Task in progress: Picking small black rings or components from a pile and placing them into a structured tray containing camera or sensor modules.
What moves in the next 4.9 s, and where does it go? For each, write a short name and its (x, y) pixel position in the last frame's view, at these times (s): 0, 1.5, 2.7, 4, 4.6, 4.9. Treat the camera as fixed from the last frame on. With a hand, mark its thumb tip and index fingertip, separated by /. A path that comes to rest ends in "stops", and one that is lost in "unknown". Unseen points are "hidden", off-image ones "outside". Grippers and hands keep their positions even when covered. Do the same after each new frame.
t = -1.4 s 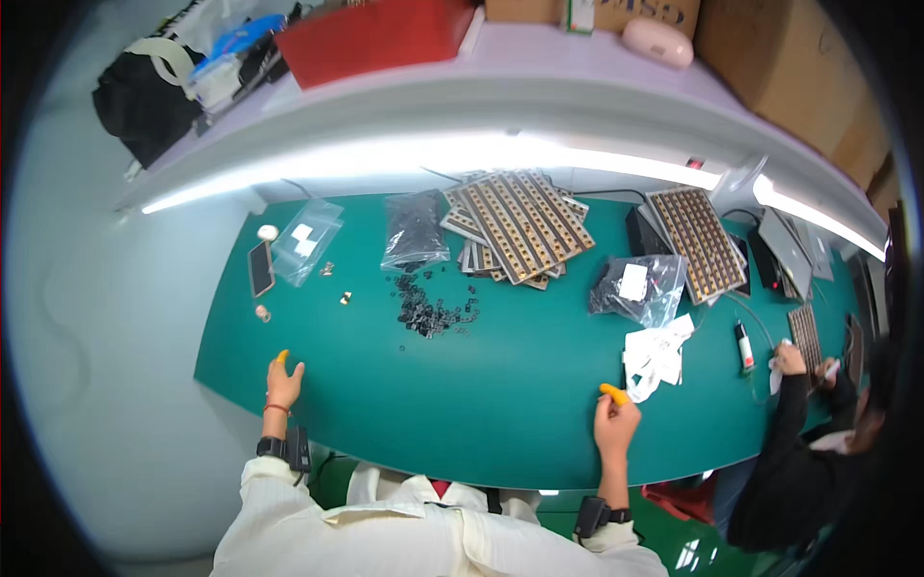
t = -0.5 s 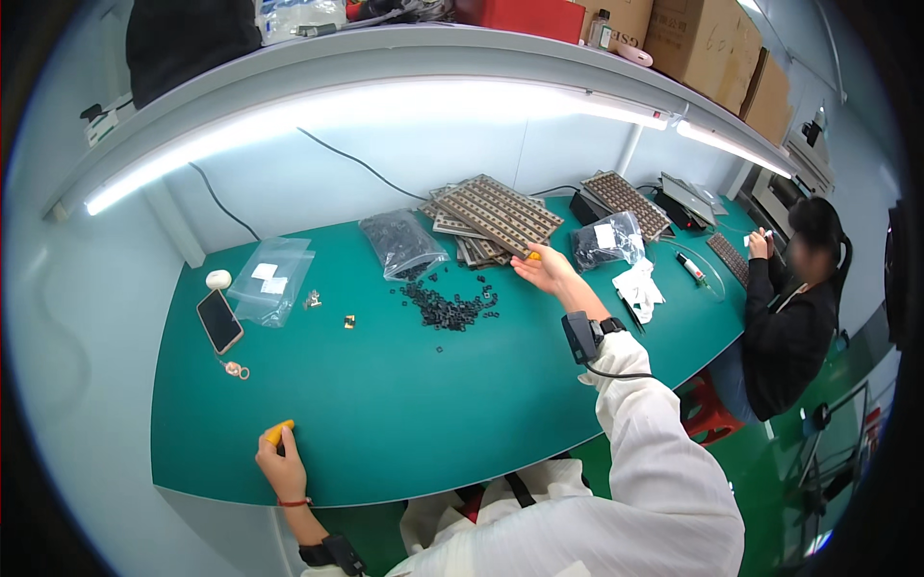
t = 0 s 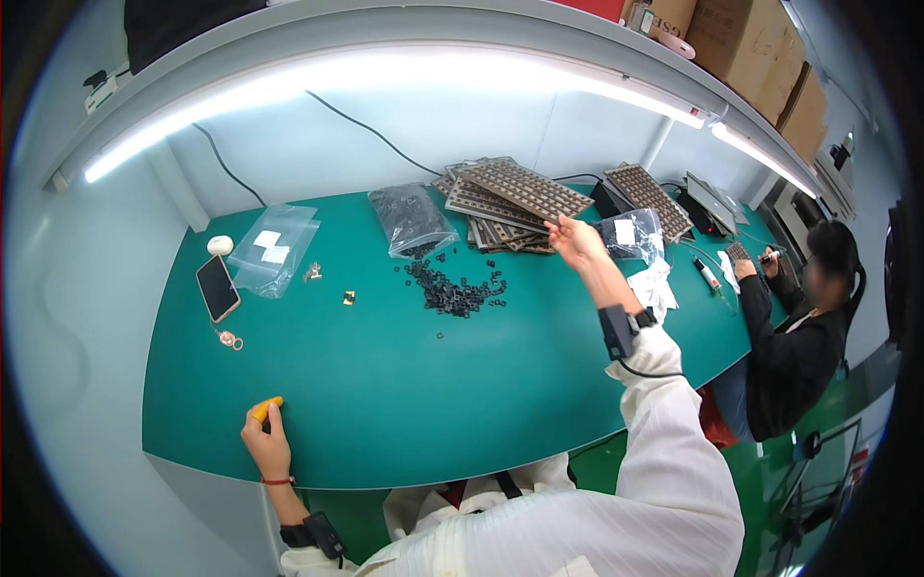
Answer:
gray tray of gold camera modules: (525, 192) (490, 398) stops
left hand: (269, 404)/(275, 402) (407, 385)/(382, 357) (435, 305)/(400, 277) (455, 296)/(427, 286) (408, 328)/(407, 320) (404, 347)/(403, 340)
right hand: (559, 214)/(553, 217) (565, 411)/(582, 416) (433, 266)/(425, 257) (511, 273)/(511, 266) (511, 296)/(507, 290) (516, 316)/(517, 304)

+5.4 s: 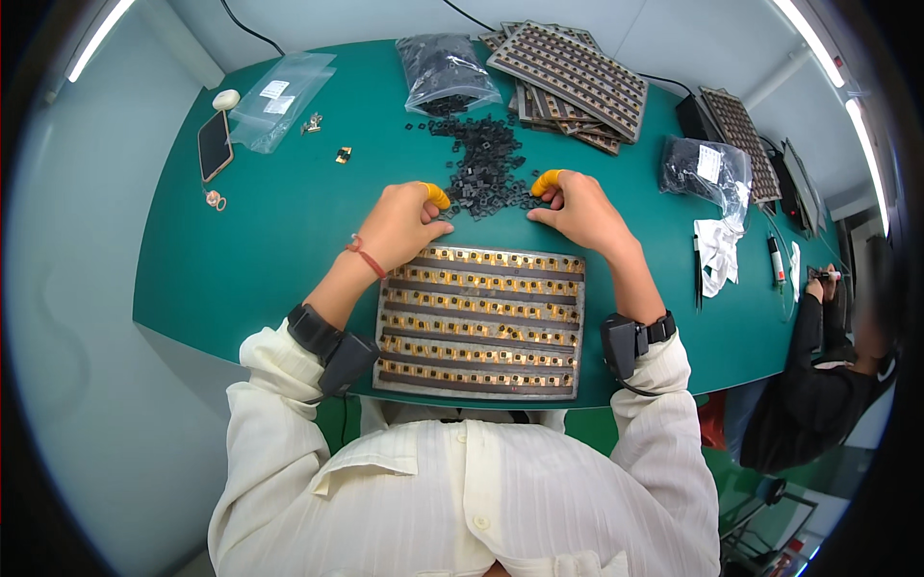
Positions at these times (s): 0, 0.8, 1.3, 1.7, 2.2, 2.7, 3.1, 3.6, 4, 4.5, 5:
left hand: (448, 226)/(441, 203) (446, 221)/(434, 219) (422, 215)/(421, 199) (430, 213)/(423, 206) (404, 222)/(400, 212) (395, 249)/(392, 240) (403, 271)/(365, 282) (400, 266)/(361, 278) (403, 270)/(362, 280) (451, 216)/(444, 203) (428, 220)/(424, 213)
right hand: (533, 217)/(540, 192) (535, 209)/(539, 201) (543, 211)/(544, 200) (544, 224)/(546, 214) (529, 223)/(536, 217) (534, 221)/(537, 211) (557, 237)/(564, 230) (580, 268)/(585, 259) (574, 277)/(598, 294) (581, 256)/(592, 257) (541, 213)/(544, 202)

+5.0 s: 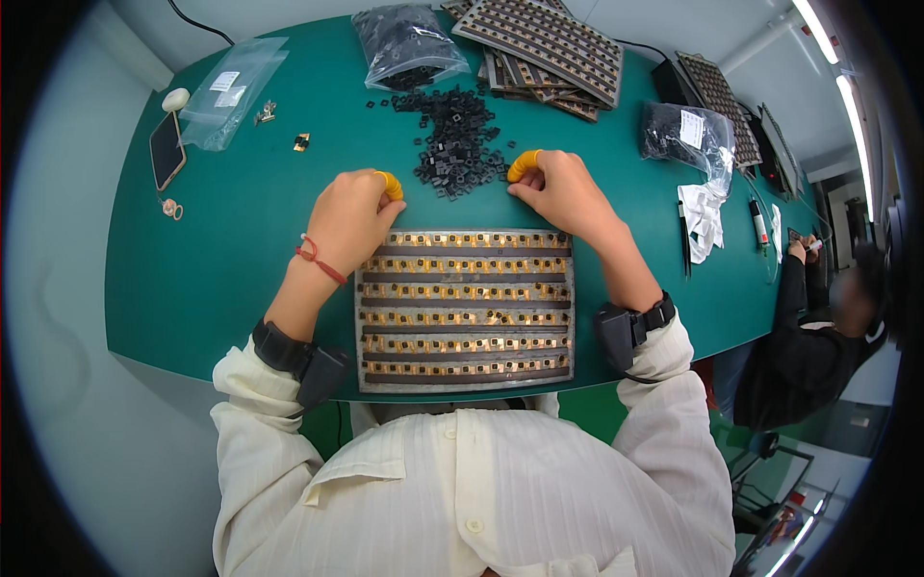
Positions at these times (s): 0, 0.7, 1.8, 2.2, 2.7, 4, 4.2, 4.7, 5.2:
left hand: (397, 203)/(392, 196) (360, 227)/(354, 214) (396, 246)/(359, 252) (442, 199)/(428, 187) (424, 206)/(414, 195) (411, 203)/(403, 191) (394, 227)/(388, 215) (408, 259)/(374, 264) (407, 228)/(383, 224)
right hand: (517, 186)/(520, 174) (512, 189)/(518, 178) (541, 253)/(570, 269) (540, 244)/(570, 255) (473, 194)/(484, 182) (482, 205)/(488, 194) (487, 206)/(493, 195) (553, 245)/(555, 236) (531, 253)/(560, 263)

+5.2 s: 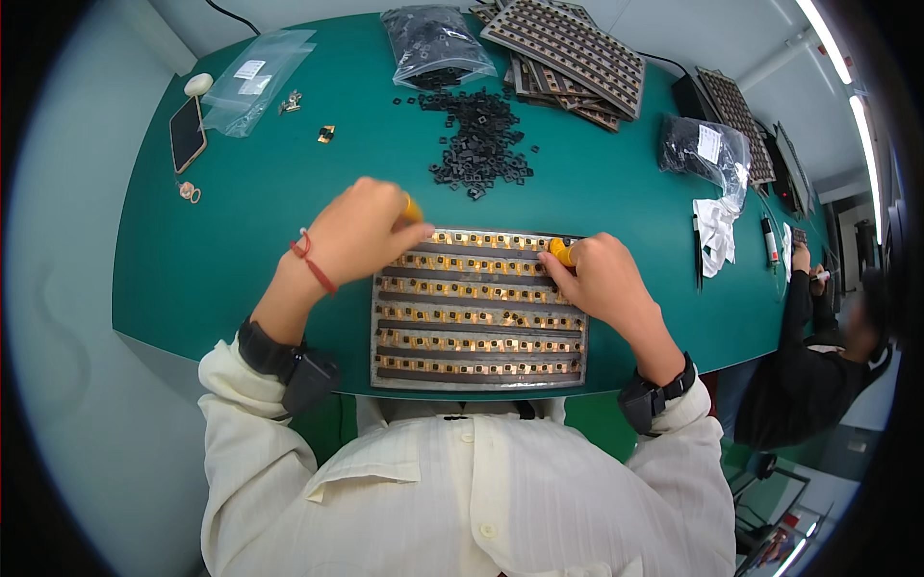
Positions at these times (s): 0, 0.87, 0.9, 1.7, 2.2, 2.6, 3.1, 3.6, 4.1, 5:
left hand: (427, 225)/(402, 220) (426, 200)/(411, 193) (425, 200)/(411, 192) (419, 211)/(414, 200) (439, 255)/(412, 253) (440, 249)/(406, 248) (441, 201)/(425, 191) (410, 189)/(404, 176) (432, 193)/(420, 186) (451, 267)/(417, 266)
right hand: (547, 258)/(574, 269) (478, 203)/(493, 198) (483, 206)/(498, 201) (506, 211)/(512, 202) (550, 237)/(553, 227) (538, 255)/(557, 259) (538, 242)/(558, 240) (486, 201)/(495, 190) (504, 201)/(508, 191) (539, 248)/(544, 238)

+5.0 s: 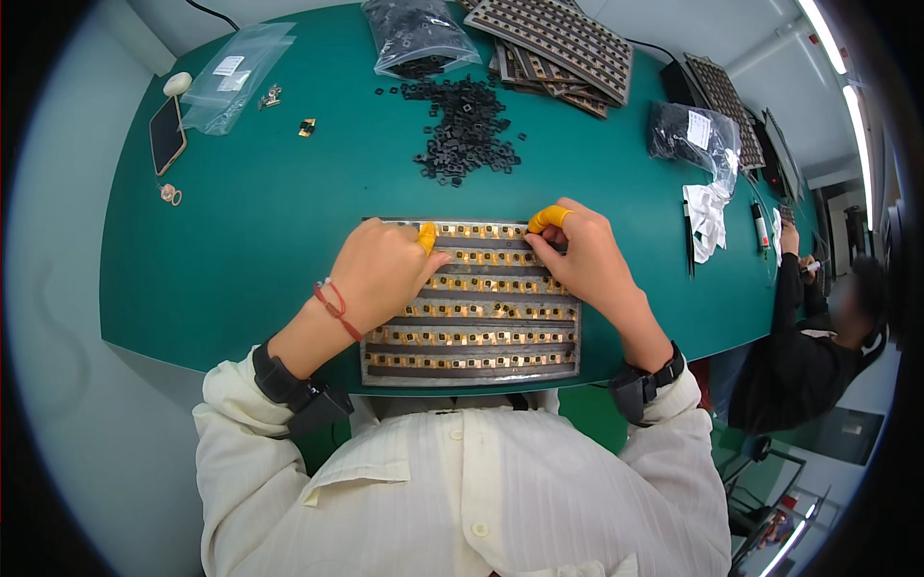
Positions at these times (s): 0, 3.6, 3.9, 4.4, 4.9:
left hand: (442, 259)/(407, 259) (207, 58)/(225, 45) (378, 180)/(369, 160) (419, 196)/(408, 191) (404, 205)/(401, 185)
right hand: (532, 238)/(536, 228) outside (551, 449)/(559, 428) (465, 196)/(473, 184) (499, 190)/(502, 181)

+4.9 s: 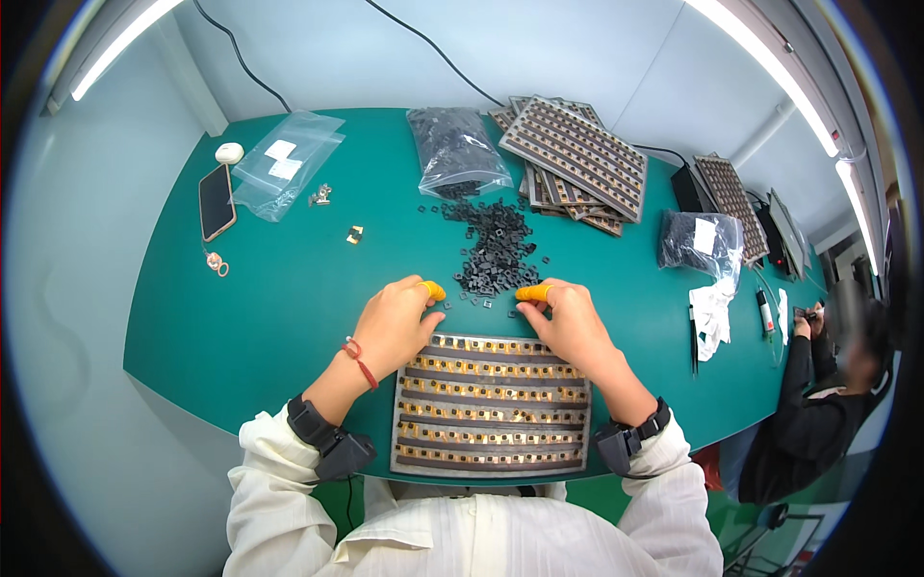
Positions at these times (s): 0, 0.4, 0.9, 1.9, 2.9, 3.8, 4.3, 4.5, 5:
left hand: (436, 316)/(435, 298) (442, 309)/(445, 298) (447, 314)/(441, 306) (483, 367)/(448, 365) (436, 294)/(433, 283) (486, 339)/(478, 334) (489, 361)/(472, 358) (486, 370)/(466, 369) (488, 368)/(465, 369)
right hand: (521, 307)/(524, 299) (533, 315)/(534, 304) (510, 314)/(518, 312) (524, 359)/(532, 353) (491, 317)/(500, 309) (501, 317)/(509, 310) (516, 351)/(521, 343) (514, 352)/(522, 350) (509, 366)/(531, 374)

